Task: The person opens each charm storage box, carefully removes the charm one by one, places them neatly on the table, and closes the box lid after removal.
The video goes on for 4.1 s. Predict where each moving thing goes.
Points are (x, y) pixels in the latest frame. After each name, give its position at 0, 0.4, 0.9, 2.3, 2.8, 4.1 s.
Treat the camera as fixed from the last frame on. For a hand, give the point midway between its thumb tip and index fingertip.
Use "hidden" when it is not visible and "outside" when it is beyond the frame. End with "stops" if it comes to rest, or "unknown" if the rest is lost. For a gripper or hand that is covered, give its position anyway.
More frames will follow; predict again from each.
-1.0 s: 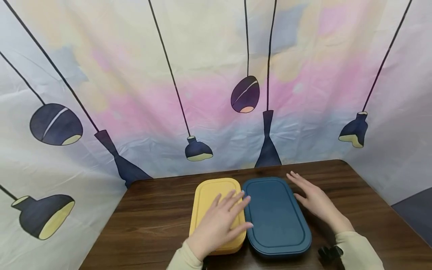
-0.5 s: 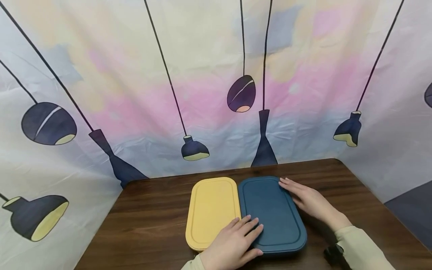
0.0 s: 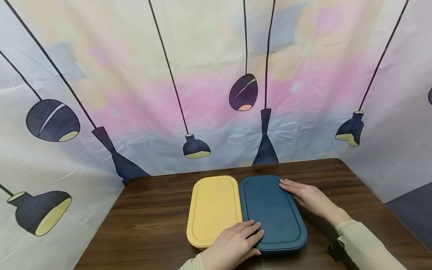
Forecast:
dark blue box lid: (272, 211) (272, 211) (272, 208) (282, 180) (305, 164) (343, 167)
left hand: (258, 245) (258, 243) (259, 240) (260, 200) (274, 172) (303, 135)
right hand: (280, 191) (281, 190) (282, 189) (292, 172) (320, 160) (380, 181)

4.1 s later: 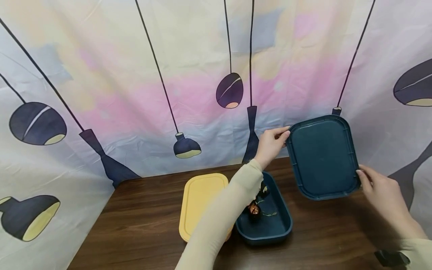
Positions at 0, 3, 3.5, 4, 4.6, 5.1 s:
dark blue box lid: (323, 157) (331, 188) stops
left hand: (286, 129) (311, 186) (310, 186) (297, 170) (240, 150) (204, 155)

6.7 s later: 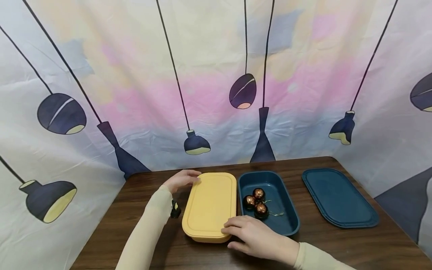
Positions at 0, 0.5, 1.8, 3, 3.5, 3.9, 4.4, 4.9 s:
yellow box lid: (211, 204) (214, 202) (215, 201) (215, 196) (218, 189) (224, 182) (237, 170) (253, 157)
left hand: (195, 177) (194, 179) (193, 177) (193, 173) (195, 167) (198, 162) (207, 159) (220, 154)
right hand: (219, 240) (226, 233) (228, 229) (228, 220) (232, 212) (242, 202) (259, 184) (280, 161)

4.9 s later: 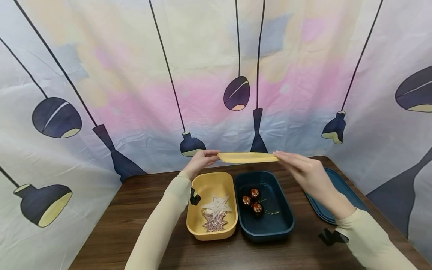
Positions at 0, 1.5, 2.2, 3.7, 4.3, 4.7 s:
yellow box lid: (248, 157) (294, 131) (317, 154) (326, 186) (319, 188) (316, 191)
left hand: (215, 155) (261, 168) (296, 193) (317, 225) (308, 224) (308, 228)
right hand: (273, 160) (318, 93) (321, 109) (319, 146) (313, 152) (308, 156)

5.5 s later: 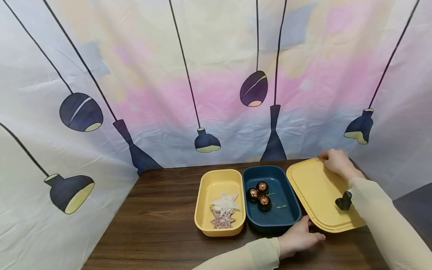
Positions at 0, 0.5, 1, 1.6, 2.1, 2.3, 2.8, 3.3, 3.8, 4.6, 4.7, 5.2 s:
left hand: (317, 230) (312, 225) (312, 227) (312, 228) (312, 229) (312, 229) (318, 238) (307, 239) (258, 213) (250, 213) (251, 214) (249, 198)
right hand: (318, 159) (324, 163) (325, 169) (325, 170) (325, 171) (324, 171) (321, 167) (304, 170) (286, 189) (282, 204) (282, 204) unknown

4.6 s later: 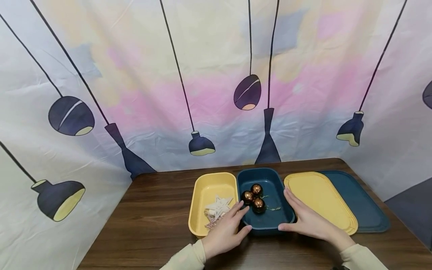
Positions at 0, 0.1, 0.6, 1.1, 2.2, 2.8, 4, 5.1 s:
shiny copper ball charm: (257, 190) (257, 190) (257, 190) (257, 190) (257, 190) (257, 190) (257, 188) (231, 162)
left hand: (245, 216) (245, 217) (244, 201) (246, 158) (255, 162) (262, 178) (260, 188) (233, 165)

